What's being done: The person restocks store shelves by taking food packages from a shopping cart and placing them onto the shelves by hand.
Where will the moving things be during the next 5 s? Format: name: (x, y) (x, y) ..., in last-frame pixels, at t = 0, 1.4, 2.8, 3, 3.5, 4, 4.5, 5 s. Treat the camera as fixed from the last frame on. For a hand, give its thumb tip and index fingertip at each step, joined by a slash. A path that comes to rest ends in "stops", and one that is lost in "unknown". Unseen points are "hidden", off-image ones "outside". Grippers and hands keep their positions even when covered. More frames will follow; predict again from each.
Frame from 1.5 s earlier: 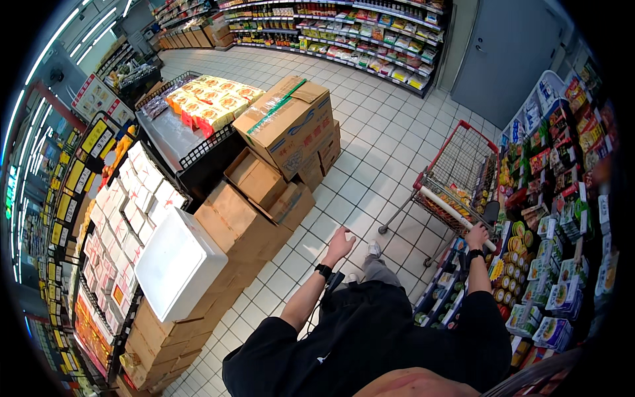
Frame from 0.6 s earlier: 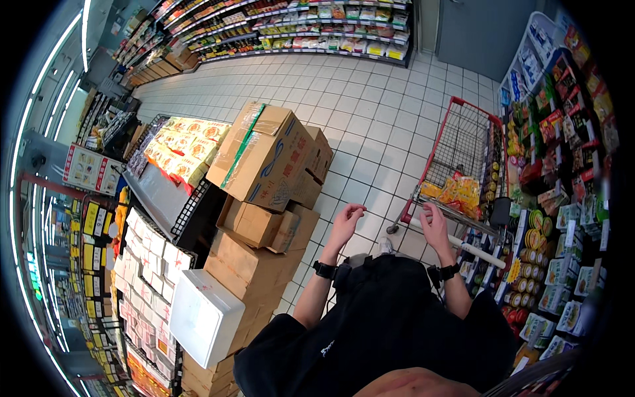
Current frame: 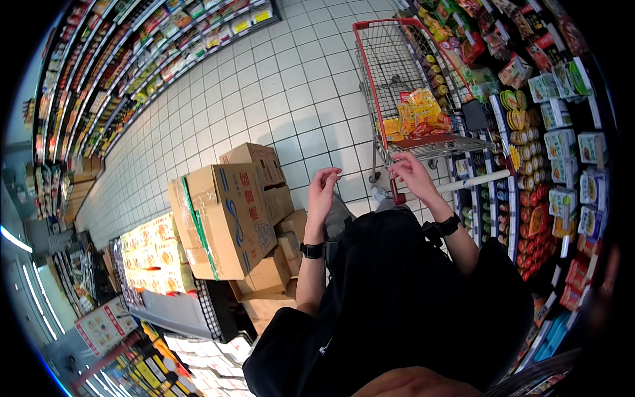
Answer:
yellow food pouch: hidden hidden hidden hidden hidden (405, 118) (423, 109) (426, 81)
left hand: (333, 174)/(336, 171) (333, 65)/(336, 72) (414, 89)/(410, 93) (404, 87)/(399, 91) (393, 93)/(390, 96) (388, 95)/(384, 99) (423, 100)/(417, 102) (420, 77)/(422, 83)
right hand: (395, 168)/(393, 159) (382, 99)/(387, 96) (419, 119)/(426, 129) (416, 122)/(424, 132) (413, 123)/(419, 131) (412, 121)/(418, 130) (401, 96)/(410, 104) (401, 81)/(413, 77)

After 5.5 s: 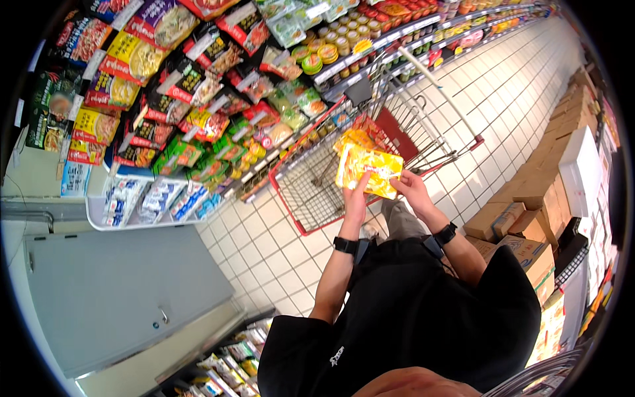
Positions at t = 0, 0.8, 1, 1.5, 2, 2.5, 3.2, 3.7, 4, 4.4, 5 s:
yellow food pouch: (370, 170) (499, 186) (529, 176) (569, 171) (574, 141) (554, 66) (504, 22) (487, 5) (467, 0) outside outside
left hand: (363, 174)/(359, 163) (453, 194)/(454, 185) (479, 179)/(477, 175) (522, 169)/(520, 166) (536, 146)/(534, 144) (525, 82)/(523, 80) (485, 50)/(479, 47) (475, 35)/(471, 36) (457, 31)/(453, 31) (425, 16)/(420, 16) (407, 9)/(399, 7)
right hand: (392, 180)/(389, 177) (480, 177)/(478, 167) (498, 175)/(493, 169) (536, 177)/(532, 172) (546, 156)/(543, 153) (537, 96)/(533, 96) (494, 47)/(491, 50) (479, 29)/(478, 32) (463, 25)/(461, 26) (433, 13)/(433, 15) (417, 5)/(416, 6)

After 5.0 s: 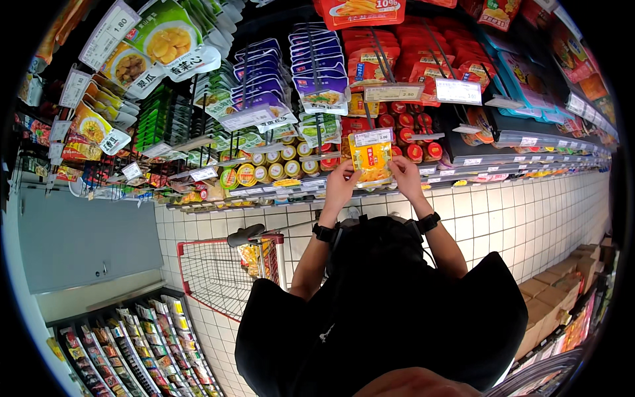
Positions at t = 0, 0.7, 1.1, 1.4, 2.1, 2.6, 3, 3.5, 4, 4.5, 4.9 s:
yellow food pouch: (371, 158) (371, 154) (369, 147) (367, 139) (366, 115) stops
left hand: (360, 172)/(354, 162) (357, 171)/(354, 162) (358, 164)/(354, 156) (357, 155)/(353, 145) (350, 161)/(351, 153) (342, 170)/(344, 166) (332, 177)/(336, 173) (332, 214)/(336, 210) (334, 297)/(337, 290) (328, 343)/(329, 336) (317, 364)/(317, 358)
right hand: (390, 164)/(390, 163) (391, 163)/(391, 163) (391, 159)/(391, 158) (388, 150)/(388, 148) (380, 120)/(383, 118) (385, 122)/(389, 116) (387, 167)/(384, 159) (394, 191)/(385, 187) (384, 261)/(370, 257) (346, 318)/(333, 315) (309, 353)/(301, 351)

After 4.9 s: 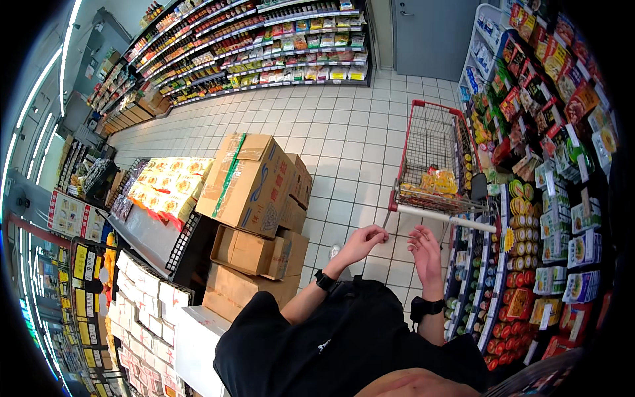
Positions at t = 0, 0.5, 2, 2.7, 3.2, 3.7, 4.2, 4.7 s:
left hand: (382, 235)/(386, 236) (320, 188)/(326, 189) (380, 113)/(383, 118) (436, 143)/(436, 147) (432, 163)/(429, 168) (431, 174)/(427, 178) (428, 193)/(426, 194) (426, 200)/(423, 199)
right hand: (423, 238)/(418, 227) (357, 184)/(352, 178) (414, 134)/(411, 130) (430, 171)/(430, 170) (428, 180)/(427, 179) (424, 191)/(423, 189) (416, 195)/(414, 193) (420, 195)/(419, 194)

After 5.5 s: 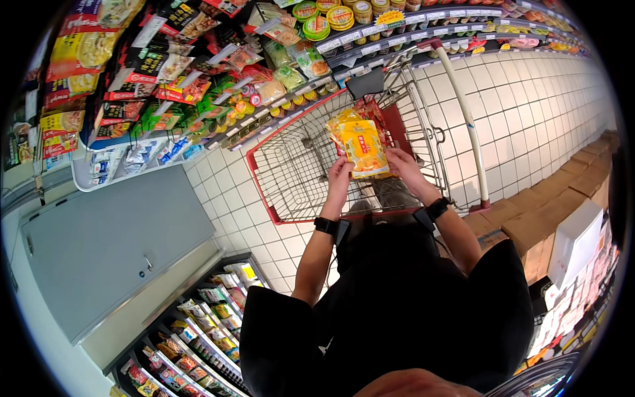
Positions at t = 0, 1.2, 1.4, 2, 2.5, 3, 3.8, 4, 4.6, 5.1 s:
yellow food pouch: (364, 149) (451, 250) (482, 239) (549, 221) (564, 151) (552, 78) (509, 10) outside outside outside
left hand: (353, 164)/(354, 166) (429, 242)/(429, 237) (460, 228)/(458, 222) (533, 211)/(530, 206) (548, 148)/(543, 144) (541, 80)/(533, 77) (490, 18)/(486, 25) (476, 1)/(472, 6) outside outside
right hand: (389, 155)/(387, 153) (458, 253)/(456, 248) (486, 243)/(483, 240) (542, 223)/(539, 222) (557, 157)/(554, 150) (545, 87)/(539, 81) (506, 20)/(501, 18) (491, 4)/(488, 2) outside outside

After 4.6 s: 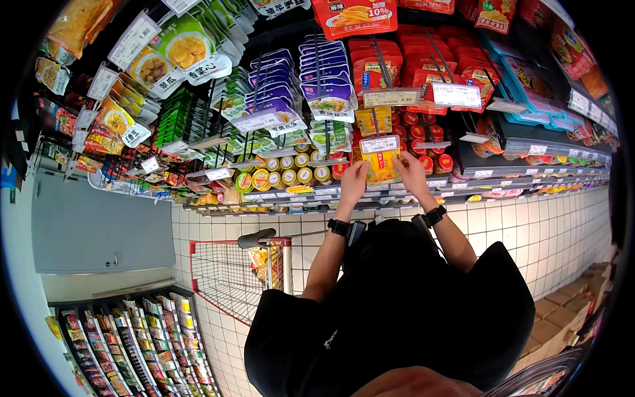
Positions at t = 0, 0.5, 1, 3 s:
yellow food pouch: (381, 160) (378, 154) (374, 134) (354, 178)
left hand: (367, 164)/(365, 167) (363, 157)/(363, 161) (363, 150)/(355, 141) unknown
right hand: (394, 161)/(396, 156) (392, 154)/(394, 150) (387, 135)/(389, 134) unknown

